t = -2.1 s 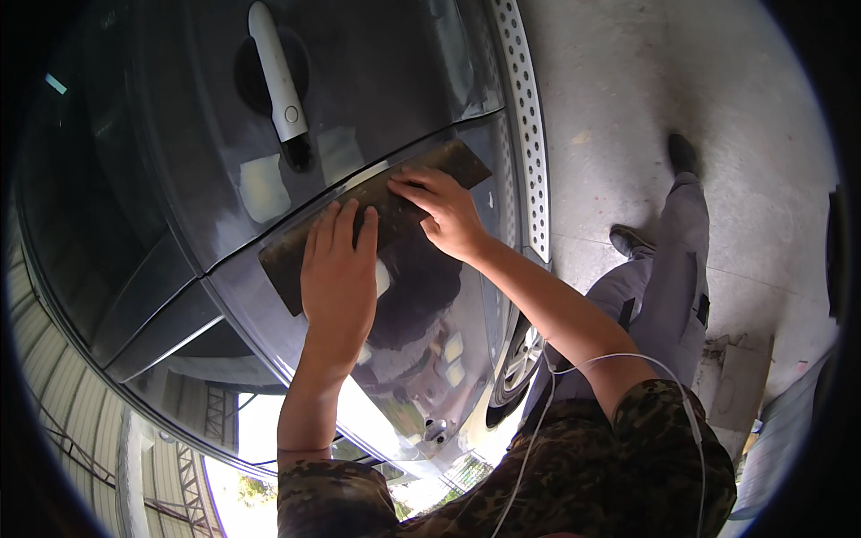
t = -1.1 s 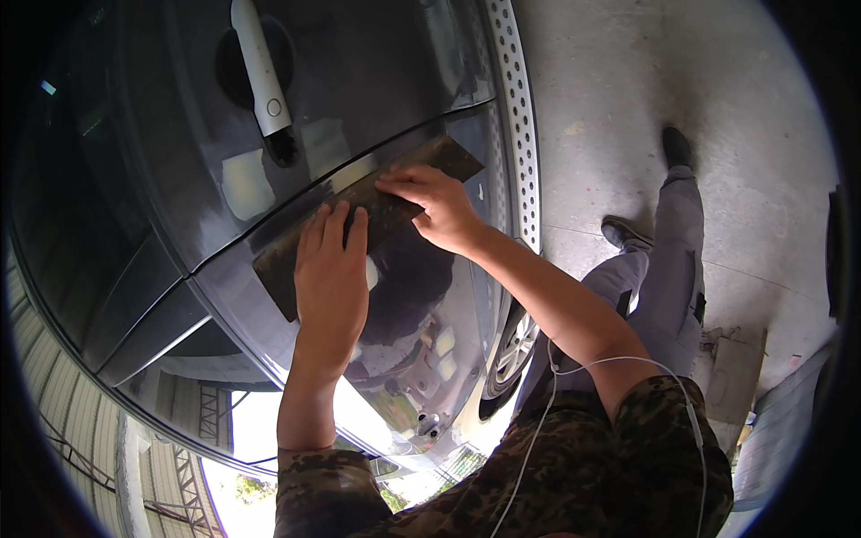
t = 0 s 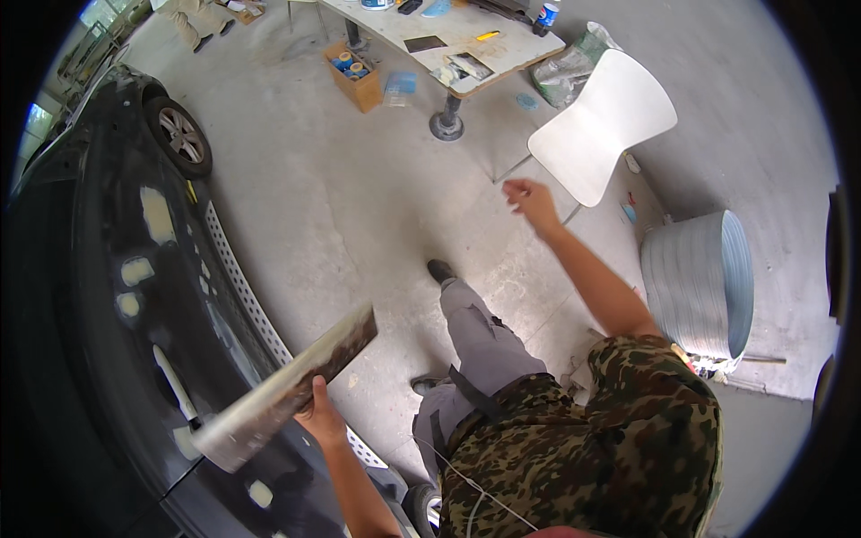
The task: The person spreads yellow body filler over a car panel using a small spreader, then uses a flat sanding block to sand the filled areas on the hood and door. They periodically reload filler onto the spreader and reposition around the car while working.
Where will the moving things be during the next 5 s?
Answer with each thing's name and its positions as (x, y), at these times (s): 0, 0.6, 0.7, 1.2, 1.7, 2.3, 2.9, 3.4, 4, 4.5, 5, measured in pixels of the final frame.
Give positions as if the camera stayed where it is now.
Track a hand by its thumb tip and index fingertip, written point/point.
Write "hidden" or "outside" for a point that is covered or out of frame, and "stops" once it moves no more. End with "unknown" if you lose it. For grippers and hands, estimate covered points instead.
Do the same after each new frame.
long flexible metal spreader blade: (289, 387) (331, 315) (331, 315) (325, 354) (324, 458) (347, 481) (347, 479) (260, 447) (316, 327) (317, 327) (366, 238)
small metal spreader: (470, 65) (471, 73) (470, 73) (530, 64) (297, 249) (203, 405) (222, 389) (236, 382) (301, 309) (440, 210) (384, 168)
left hand: (316, 381)/(305, 371) (350, 312)/(332, 310) (352, 311)/(333, 311) (351, 336)/(348, 338) (336, 442)/(330, 439) (354, 466)/(350, 465) (356, 464)/(348, 462) (286, 444)/(277, 433) (348, 346)/(335, 316) (335, 339)/(317, 310) (381, 245)/(371, 233)
right hand: (502, 187)/(502, 183) (475, 88)/(491, 81) (477, 89)/(490, 82) (532, 58)/(536, 58) (350, 223)/(350, 218) (235, 385)/(227, 384) (257, 367)/(255, 364) (263, 327)/(264, 328) (302, 289)/(297, 300) (454, 199)/(444, 202) (406, 197)/(400, 207)

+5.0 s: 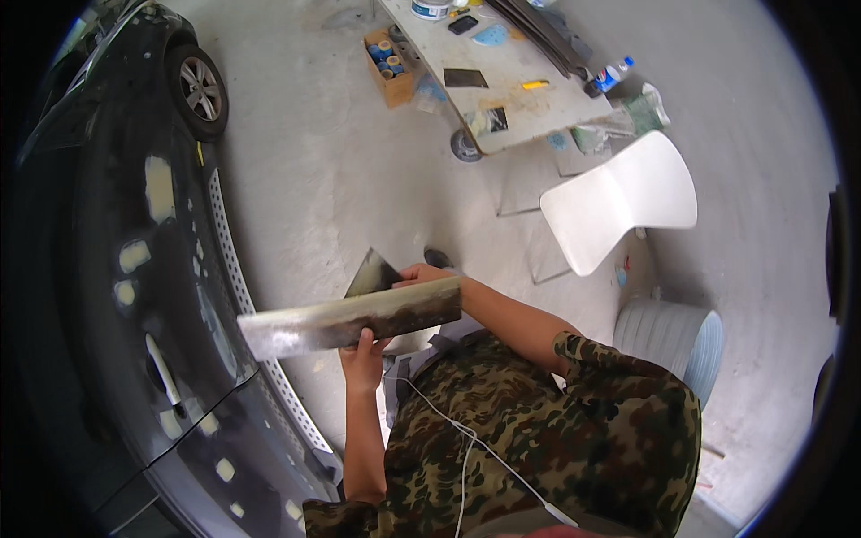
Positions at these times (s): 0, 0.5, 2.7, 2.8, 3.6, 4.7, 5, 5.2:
long flexible metal spreader blade: (352, 320) (349, 323) outside outside outside outside stops
small metal spreader: (374, 277) (362, 278) outside outside outside outside stops
small metal spreader with yellow filler: (490, 120) (485, 129) outside outside outside outside outside outside
left hand: (367, 331)/(358, 312) (369, 327)/(350, 317) outside outside outside outside stops
right hand: (393, 283)/(386, 286) (491, 128)/(508, 131) outside outside outside outside outside outside

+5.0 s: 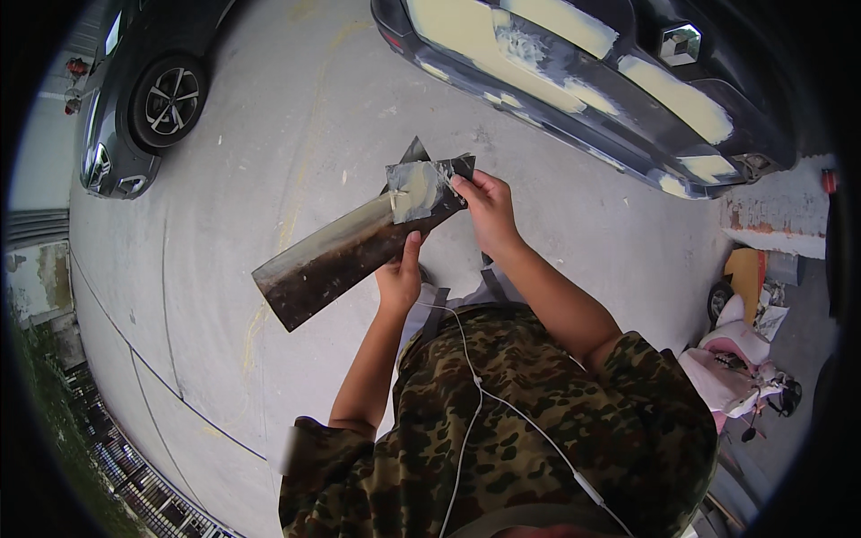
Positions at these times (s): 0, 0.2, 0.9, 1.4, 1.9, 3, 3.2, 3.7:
long flexible metal spreader blade: (347, 256) (357, 244) (453, 178) (478, 154) (546, 164) (585, 221) (602, 283) (549, 344)
small metal spreader: (414, 152) (435, 154) (494, 176) (497, 161) (525, 158) (497, 143) (511, 157) (556, 267)
small metal spreader with yellow filler: (428, 188) (427, 193) (610, 290) (572, 278) stops
left hand: (414, 235)/(405, 217) (418, 232)/(414, 218) (472, 204)/(465, 179) (483, 174)/(481, 167) (516, 164)/(519, 161) (489, 133)/(492, 124) (506, 149)/(507, 151) (557, 262)/(555, 264)
right hand: (453, 177)/(446, 184) (447, 185)/(438, 187) (596, 305)/(593, 300) (566, 295)/(565, 294) (601, 280)/(605, 283) (590, 257)/(592, 252) (579, 303)/(580, 307) (534, 339)/(535, 340)

